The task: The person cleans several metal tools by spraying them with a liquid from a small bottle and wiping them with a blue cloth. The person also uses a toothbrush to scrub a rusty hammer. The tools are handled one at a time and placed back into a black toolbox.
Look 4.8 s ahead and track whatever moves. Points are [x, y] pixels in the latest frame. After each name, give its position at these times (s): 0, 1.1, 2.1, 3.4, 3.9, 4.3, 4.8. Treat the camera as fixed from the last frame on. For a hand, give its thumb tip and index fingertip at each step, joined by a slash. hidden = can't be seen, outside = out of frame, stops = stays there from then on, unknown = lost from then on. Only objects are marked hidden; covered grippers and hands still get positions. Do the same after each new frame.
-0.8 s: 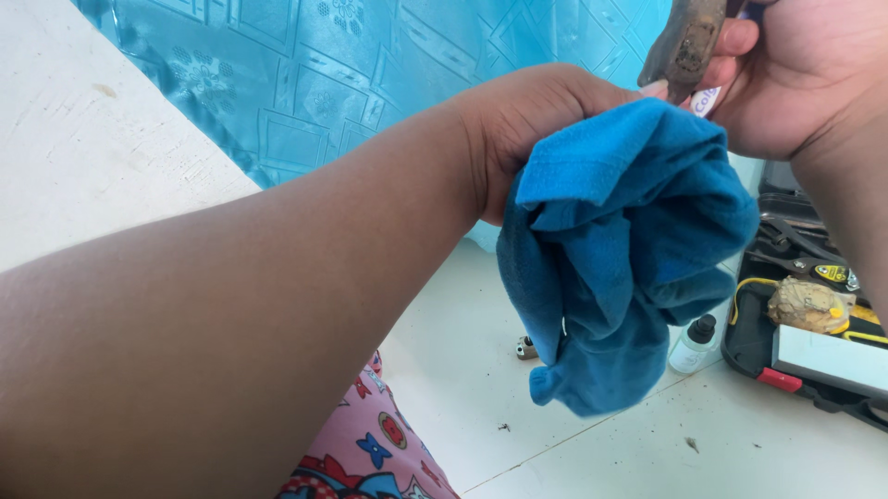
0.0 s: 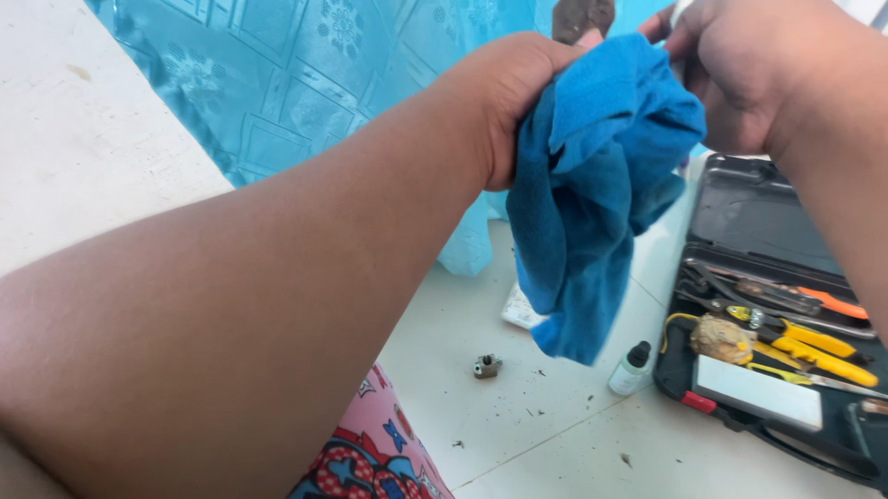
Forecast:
blue cloth: [597, 187] [572, 234] [585, 258] [572, 234] stops
rusty curved metal tool: [583, 19] [561, 80] [547, 128] [566, 76] [567, 77] [569, 76] [562, 79]
white and purple toothbrush: [680, 17] [635, 123] [622, 158] [643, 123] [641, 129] [642, 126] [636, 132]
left hand: [605, 27]/[629, 79] [579, 106]/[585, 150] [569, 143]/[591, 161] [577, 104]/[596, 130] [579, 104]/[598, 137] stops
right hand: [669, 51]/[651, 42] [637, 98]/[628, 142] [636, 172]/[611, 183] [655, 136]/[642, 132] [647, 146]/[633, 143] [645, 127]/[634, 140] [639, 141]/[631, 152]

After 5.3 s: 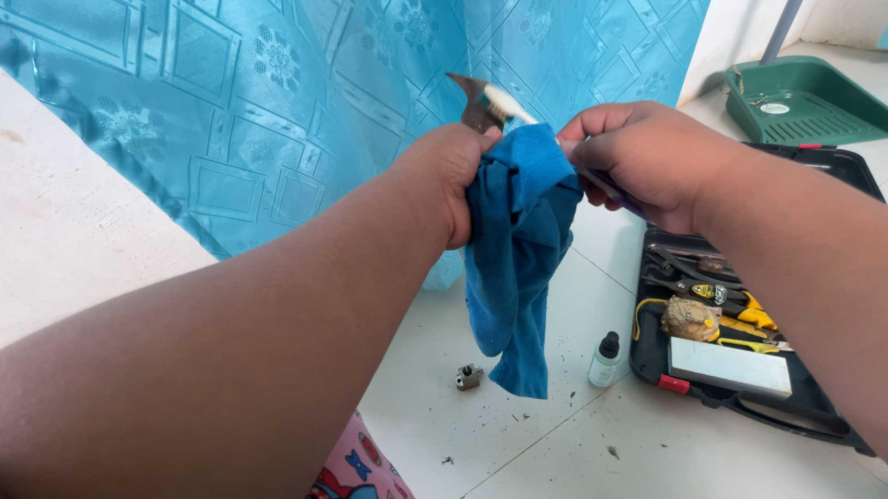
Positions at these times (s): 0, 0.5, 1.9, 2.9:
rusty curved metal tool: [477, 107] [475, 95] [479, 92] [488, 76]
white and purple toothbrush: [558, 144] [563, 142] [557, 137] [555, 83]
left hand: [498, 127]/[516, 149] [491, 116]/[512, 140] [502, 114]/[524, 141] [506, 100]/[523, 132]
right hand: [557, 151]/[555, 164] [569, 149]/[564, 157] [555, 148]/[548, 154] [527, 90]/[517, 119]

